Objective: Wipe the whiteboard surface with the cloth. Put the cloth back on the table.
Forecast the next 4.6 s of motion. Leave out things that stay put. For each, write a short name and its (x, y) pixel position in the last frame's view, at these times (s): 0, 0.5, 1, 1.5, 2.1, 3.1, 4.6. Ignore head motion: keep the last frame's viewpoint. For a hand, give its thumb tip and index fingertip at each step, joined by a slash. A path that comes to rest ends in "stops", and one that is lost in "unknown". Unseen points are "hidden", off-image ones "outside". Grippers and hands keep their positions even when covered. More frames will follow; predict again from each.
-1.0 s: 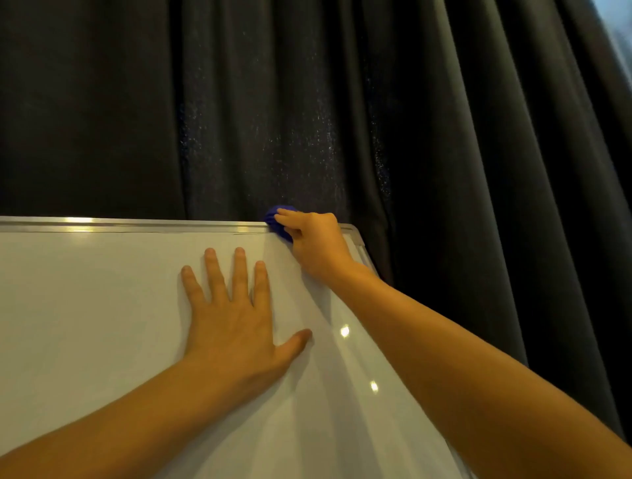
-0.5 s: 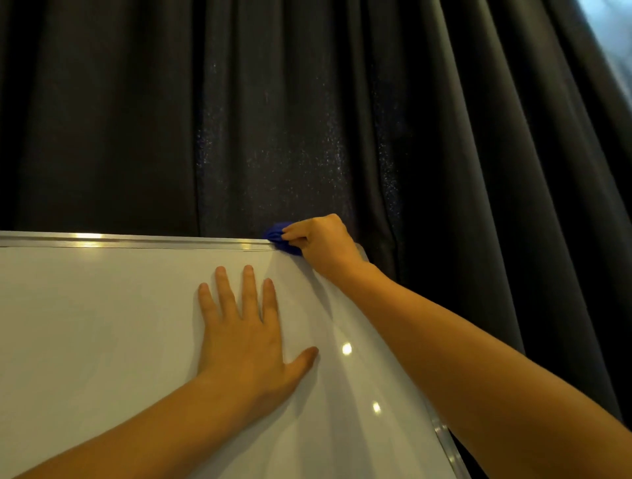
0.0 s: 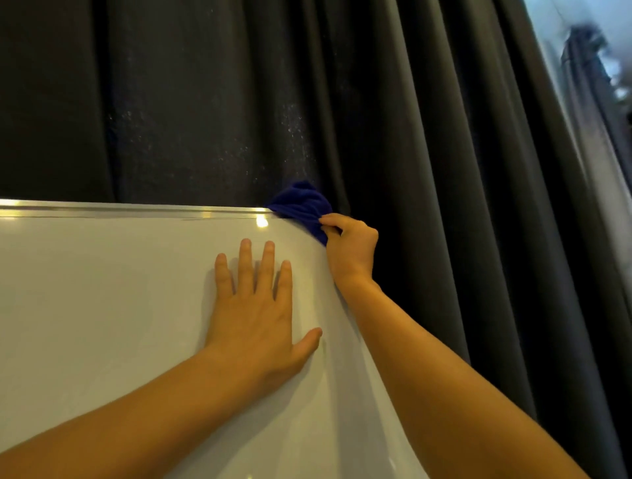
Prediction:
blue cloth: (305, 208) (327, 232) (324, 225) (353, 311) outside hidden outside
left hand: (321, 323)/(287, 251) (333, 329)/(300, 261) (341, 331)/(311, 261) (332, 334)/(298, 264) (341, 333)/(300, 269) unknown
right hand: (328, 227)/(320, 218) (346, 255)/(343, 245) (328, 217)/(323, 226) (367, 322)/(359, 334) outside unknown

